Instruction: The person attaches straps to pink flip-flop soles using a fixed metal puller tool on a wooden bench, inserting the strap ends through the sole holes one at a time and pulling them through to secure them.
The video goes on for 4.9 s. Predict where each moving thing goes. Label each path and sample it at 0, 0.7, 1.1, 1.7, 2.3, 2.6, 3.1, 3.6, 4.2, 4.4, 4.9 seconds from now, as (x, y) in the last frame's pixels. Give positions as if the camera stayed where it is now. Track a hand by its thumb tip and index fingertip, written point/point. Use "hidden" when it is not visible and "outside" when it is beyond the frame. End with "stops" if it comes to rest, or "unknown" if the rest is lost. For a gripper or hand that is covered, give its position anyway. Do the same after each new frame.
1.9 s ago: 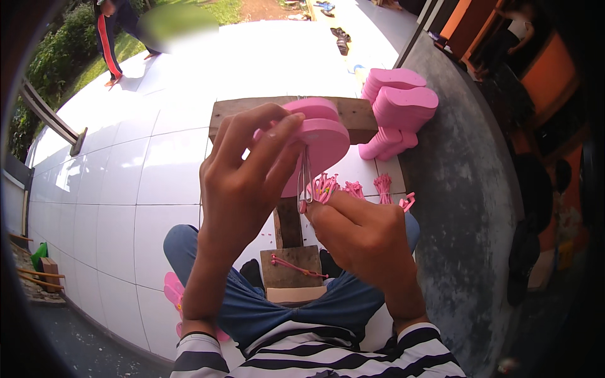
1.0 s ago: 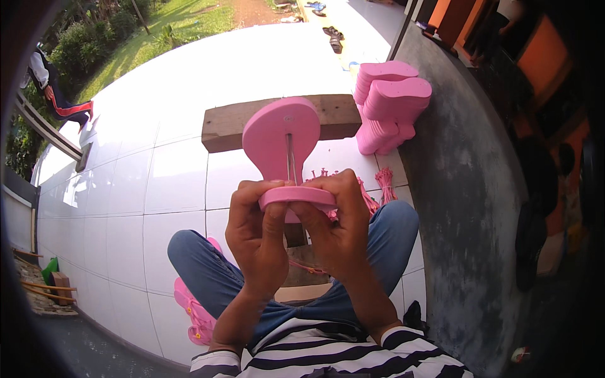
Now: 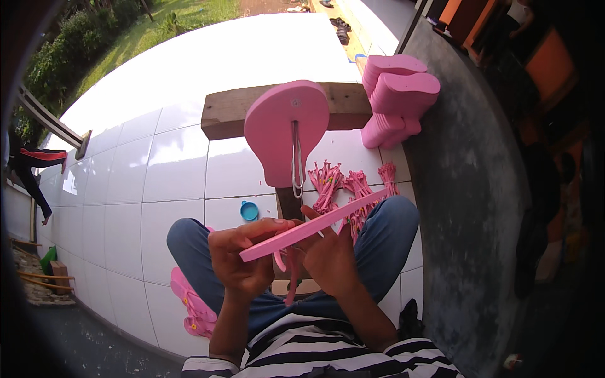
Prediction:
pink flip-flop sole: (312, 227) (317, 214) (315, 137) (308, 134) (308, 134) (308, 134) (308, 134) (310, 142) (317, 159) (313, 159) (320, 281)
pink strap with green flower: (288, 269) (312, 256) (329, 245) (315, 224) (300, 204) (307, 217) (300, 210) (304, 215) (300, 213) (291, 229) (277, 337)
left hand: (275, 243)/(249, 232) (295, 217)/(281, 205) (290, 152)/(272, 142) (311, 235)/(307, 227) (253, 238)/(245, 231) (314, 256)/(307, 247) (262, 124)/(255, 103) (294, 133)/(286, 110) (279, 168)/(281, 139) (296, 142)/(312, 131) (311, 266)/(307, 244)
right hand: (345, 225)/(313, 211) (302, 229)/(324, 195) (302, 160)/(344, 123) (316, 236)/(316, 227) (364, 234)/(363, 222) (316, 264)/(312, 243) (308, 203)/(317, 190) (301, 201)/(307, 188) (315, 178)/(325, 125) (302, 172)/(300, 126) (301, 275)/(305, 241)

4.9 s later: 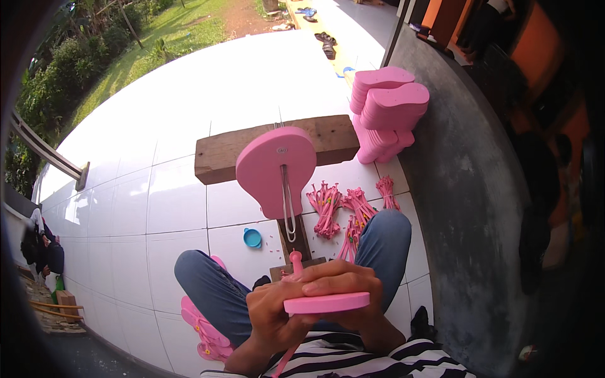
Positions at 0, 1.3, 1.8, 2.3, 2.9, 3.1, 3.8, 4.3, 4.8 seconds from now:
pink flip-flop sole: (323, 304) (292, 256) (278, 231) (269, 173) (269, 173) (269, 173) (274, 183) (285, 216) (285, 276)
pink strap with green flower: (285, 359) hidden (280, 274) (279, 227) (298, 242) (315, 214) (277, 240) (283, 264) (298, 306)
left hand: (312, 294)/(308, 273) (305, 274)/(274, 259) (300, 235)/(249, 209) (288, 254)/(288, 244) (325, 268)/(327, 254) (281, 247)/(262, 229) (267, 169)/(250, 153) (264, 208)/(254, 191) (276, 265)/(263, 253)
right hand: (303, 301)/(305, 271) (311, 253)/(315, 236) (308, 236)/(318, 223) (281, 264)/(290, 251) (346, 233)/(335, 231) (332, 220)/(312, 231) (312, 205)/(296, 225) (306, 206)/(290, 184) (299, 287)/(304, 255)

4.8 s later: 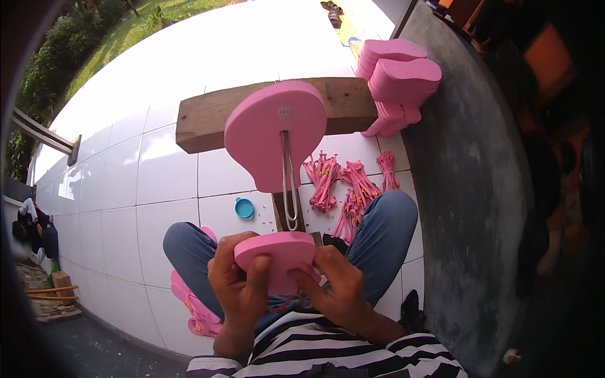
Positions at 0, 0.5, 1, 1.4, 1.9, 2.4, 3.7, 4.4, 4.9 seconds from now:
pink flip-flop sole: (279, 263) (273, 256) (449, 208) hidden hidden hidden hidden (402, 236) (402, 236)
pink flip-flop sole: (274, 134) (274, 134) (274, 134) (274, 134) (274, 134) (274, 134) (282, 177) (295, 229) (293, 216)
pink strap with green flower: (293, 302) (284, 297) (454, 238) hidden hidden hidden hidden hidden hidden
pink strap with yellow flower: (303, 264) (303, 264) (303, 264) (304, 252) (312, 244) (322, 246) (298, 369) hidden hidden
left hand: (270, 257)/(254, 239) (258, 224)/(251, 215) (287, 231)/(285, 222) (315, 256)/(315, 250) (307, 237)/(309, 232) (304, 245)/(296, 221) (290, 198)/(277, 173) (317, 231)/(279, 205) (311, 223)/(279, 191)
right hand: (294, 277)/(301, 242) (309, 270)/(302, 255) (444, 240)/(441, 226) (395, 246)/(391, 242) (408, 228)/(410, 215) (320, 219)/(324, 203) (341, 174)/(302, 147) (312, 225)/(310, 194) (310, 221)/(313, 193)

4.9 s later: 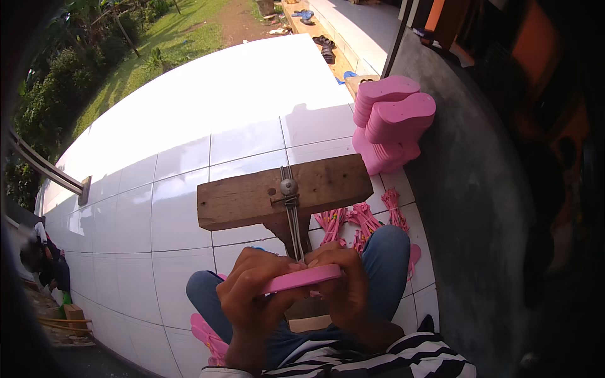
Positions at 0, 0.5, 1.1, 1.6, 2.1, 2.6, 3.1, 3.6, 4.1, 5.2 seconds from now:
pink flip-flop sole: (301, 280) (290, 222) (310, 280) (309, 276) (294, 215) (297, 227) (297, 248) (312, 314) (294, 281) (328, 298)
pink strap with yellow flower: hidden (319, 286) (312, 311) (309, 299) (306, 286) (309, 277) (326, 328) (343, 371) (302, 319) (294, 275)
left hand: (315, 286)/(287, 265) (295, 218)/(277, 196) (313, 286)/(291, 272) (318, 285)/(290, 262) (299, 224)/(281, 198) (304, 244)/(289, 220) (302, 263)/(289, 246) (322, 322)/(305, 306) (298, 292)/(281, 285) (313, 306)/(303, 299)
right hand: (314, 285)/(315, 262) (323, 217)/(303, 202) (308, 284)/(320, 267) (321, 288)/(329, 262) (312, 281)/(315, 266) (321, 279)/(319, 273) (303, 273)/(299, 234) (347, 329)/(364, 299) (316, 319)/(296, 317) (333, 310)/(341, 289)

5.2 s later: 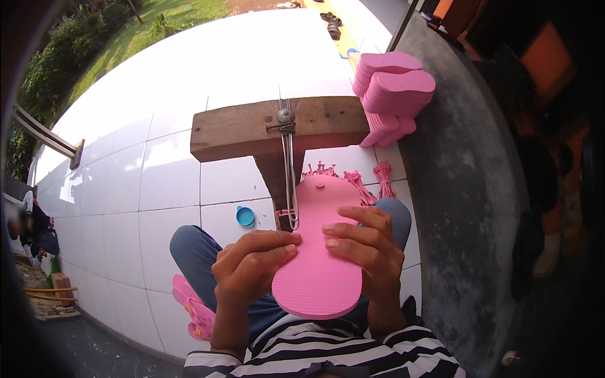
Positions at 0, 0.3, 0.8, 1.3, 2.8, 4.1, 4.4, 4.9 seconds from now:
pink flip-flop sole: (319, 248) (317, 236) (309, 138) (310, 138) (310, 138) (316, 150) (325, 172) (316, 194)
pink strap with yellow flower: (285, 214) (286, 222) (288, 236) (284, 224) (289, 239) (303, 212) (290, 242) (281, 295)
left hand: (303, 253)/(293, 243) (300, 244)/(285, 228) (289, 147)/(278, 151) (287, 242)/(285, 227) (297, 256)/(288, 243) (292, 153)/(278, 149) (291, 212)/(291, 170) (317, 200)/(319, 182)
right hand: (322, 263)/(335, 234) (317, 251)/(332, 228) (304, 157)/(334, 132) (284, 240)/(288, 229) (294, 262)/(285, 243) (303, 212)/(306, 195) (330, 202)/(375, 138) (298, 209)/(299, 169)

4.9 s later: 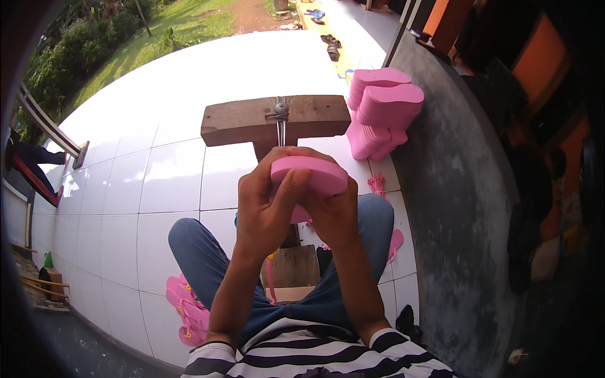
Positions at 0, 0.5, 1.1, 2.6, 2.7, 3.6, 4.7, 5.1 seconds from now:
pink flip-flop sole: (307, 184) (312, 256) (289, 248) (270, 148) (270, 138) (271, 144) (276, 162) (279, 181)
pink strap with yellow flower: (270, 265) (292, 297) (269, 271) (258, 248) (272, 225) (310, 223) (274, 208) (278, 232)
left hand: (303, 169)/(306, 161) (315, 240)/(312, 231) (283, 227)/(278, 214) (287, 145)/(248, 115) (277, 131)/(235, 103) (316, 241)/(317, 226) (267, 145)/(263, 139) (264, 166)/(259, 161)
right hand: (288, 184)/(289, 149) (296, 261)/(316, 209) (285, 249)/(293, 247) (295, 164)/(305, 160) (294, 144)/(305, 150) (334, 210)/(321, 204) (296, 189)/(284, 194) (297, 170)/(282, 158)

